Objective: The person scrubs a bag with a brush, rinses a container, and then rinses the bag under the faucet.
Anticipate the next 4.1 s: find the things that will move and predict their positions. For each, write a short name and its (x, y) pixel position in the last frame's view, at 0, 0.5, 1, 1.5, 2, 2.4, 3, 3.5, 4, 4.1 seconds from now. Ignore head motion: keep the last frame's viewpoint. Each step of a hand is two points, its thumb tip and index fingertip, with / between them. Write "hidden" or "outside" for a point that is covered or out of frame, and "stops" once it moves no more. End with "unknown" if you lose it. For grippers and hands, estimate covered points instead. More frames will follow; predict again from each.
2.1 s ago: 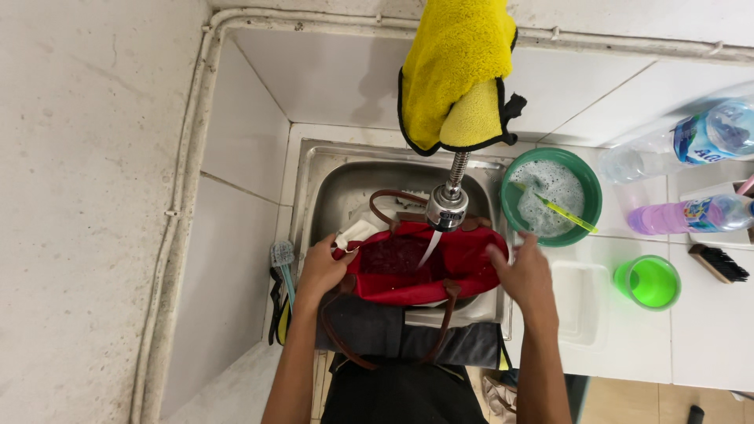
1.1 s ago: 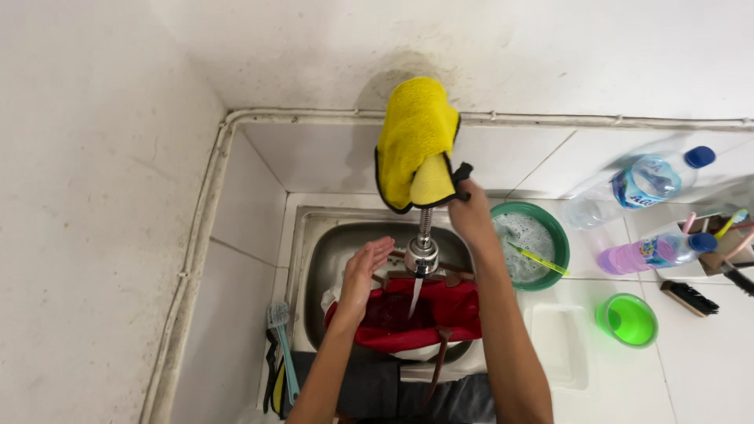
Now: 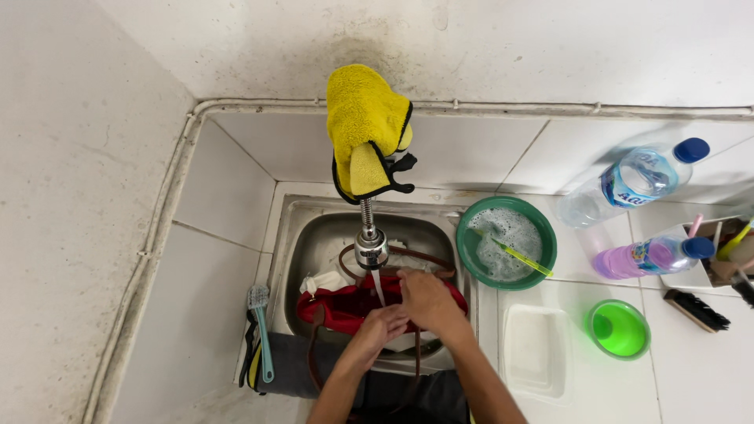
red tote bag with brown handles and white lining: (365, 303) (365, 303) (365, 303) (381, 307) (373, 306) (372, 311) (360, 308) (357, 294) stops
left hand: (399, 312)/(417, 311) (384, 222)/(394, 209) (392, 202)/(394, 189) (341, 310)/(316, 286) (343, 321)/(334, 300) (322, 299)/(322, 287) (314, 283)/(325, 286) (327, 282)/(330, 290) (311, 287)/(324, 282) (316, 291)/(325, 285)
right hand: (399, 287)/(400, 285) (383, 200)/(386, 204) (405, 190)/(394, 184) (425, 312)/(454, 302) (437, 288)/(420, 294) (413, 291)/(426, 302) (425, 287)/(413, 290) (383, 305)/(397, 294) (404, 303)/(405, 299) (406, 302)/(404, 305)

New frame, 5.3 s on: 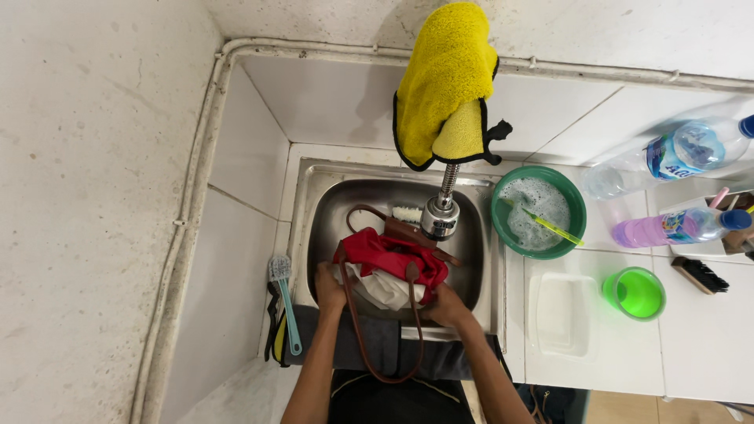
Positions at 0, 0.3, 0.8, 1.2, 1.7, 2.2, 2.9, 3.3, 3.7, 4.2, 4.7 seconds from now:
red tote bag with brown handles and white lining: (391, 269) (396, 252) (407, 269) (419, 257) (406, 256) (399, 253) (395, 248) (408, 274) (412, 277) stops
left hand: (357, 279)/(341, 267) (365, 267)/(367, 280) (360, 259)/(350, 271) (367, 271)/(363, 286) (399, 311)/(394, 303) (400, 258)/(388, 251) (406, 282)/(415, 247) (417, 303)/(422, 300) (423, 291)/(414, 298) (377, 269)/(368, 272) (357, 281)/(350, 289)
right hand: (413, 312)/(418, 278) (417, 269)/(420, 263) (428, 285)/(441, 283) (385, 283)/(389, 266) (417, 317)/(427, 282) (409, 281)/(429, 254) (410, 274)/(408, 273) (418, 315)/(417, 309) (430, 318)/(418, 299) (403, 293)/(396, 288) (406, 284)/(405, 278)

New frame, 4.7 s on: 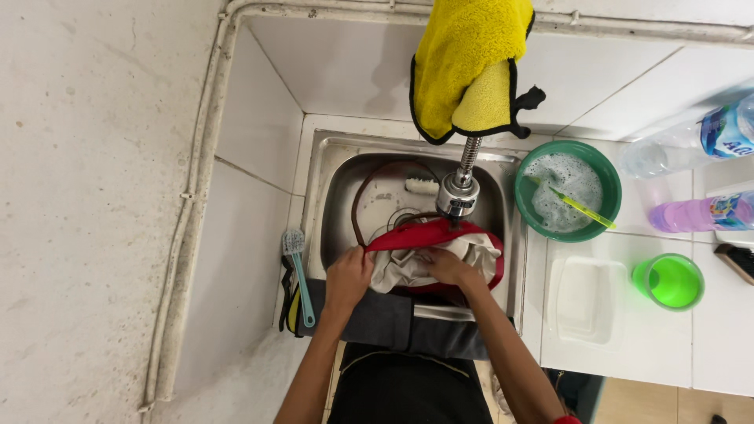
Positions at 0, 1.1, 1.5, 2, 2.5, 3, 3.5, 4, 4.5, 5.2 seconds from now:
red tote bag with brown handles and white lining: (430, 257) (417, 258) (425, 258) (414, 264) (420, 263) (420, 251) (410, 233) (405, 228) (415, 238) (412, 245)
left hand: (370, 259)/(363, 267) (323, 253)/(325, 252) (349, 263)/(335, 259) (319, 267)/(318, 254) (335, 260)/(334, 247) (403, 305)/(387, 227) (377, 227)/(375, 195) (379, 265)/(371, 207) (392, 236)/(402, 232) (388, 269)/(387, 219)
right hand: (420, 264)/(421, 258) (508, 267)/(519, 273) (529, 261)/(536, 271) (516, 285)/(515, 284) (514, 275)/(514, 262) (451, 273)/(440, 216) (446, 240)/(449, 233) (425, 223)/(443, 215) (453, 238)/(456, 235) (436, 277)/(436, 224)

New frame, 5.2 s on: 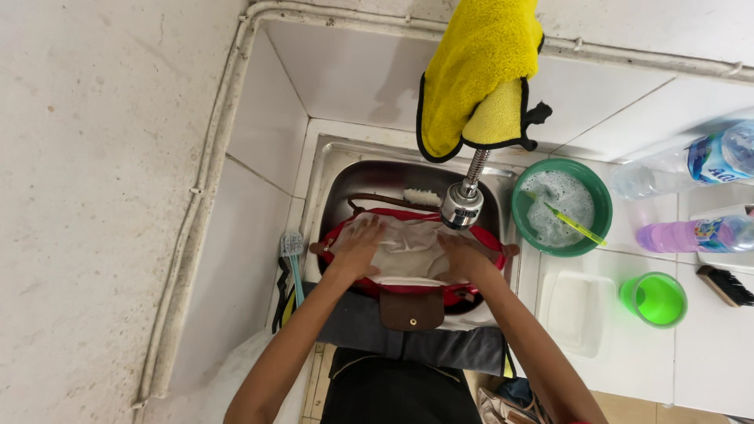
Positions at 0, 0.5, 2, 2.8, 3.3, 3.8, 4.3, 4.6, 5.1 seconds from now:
red tote bag with brown handles and white lining: (410, 253) (407, 257) (407, 234) (409, 235) (395, 254) (373, 275) (376, 281) (379, 287) (380, 279)
left hand: (386, 276)/(387, 226) (377, 274)/(384, 254) (381, 246)/(373, 238) (400, 254)/(395, 239) (428, 280)/(433, 310) (328, 319)/(346, 306) (398, 312)/(395, 296) (369, 327)/(347, 302) (359, 313)/(363, 286)
right hand: (432, 287)/(435, 234) (485, 271)/(473, 263) (437, 270)/(452, 231) (467, 214)/(453, 222) (420, 346)/(401, 329) (431, 305)/(422, 286) (410, 339)/(408, 331) (416, 318)/(408, 312) (395, 282)/(400, 271)

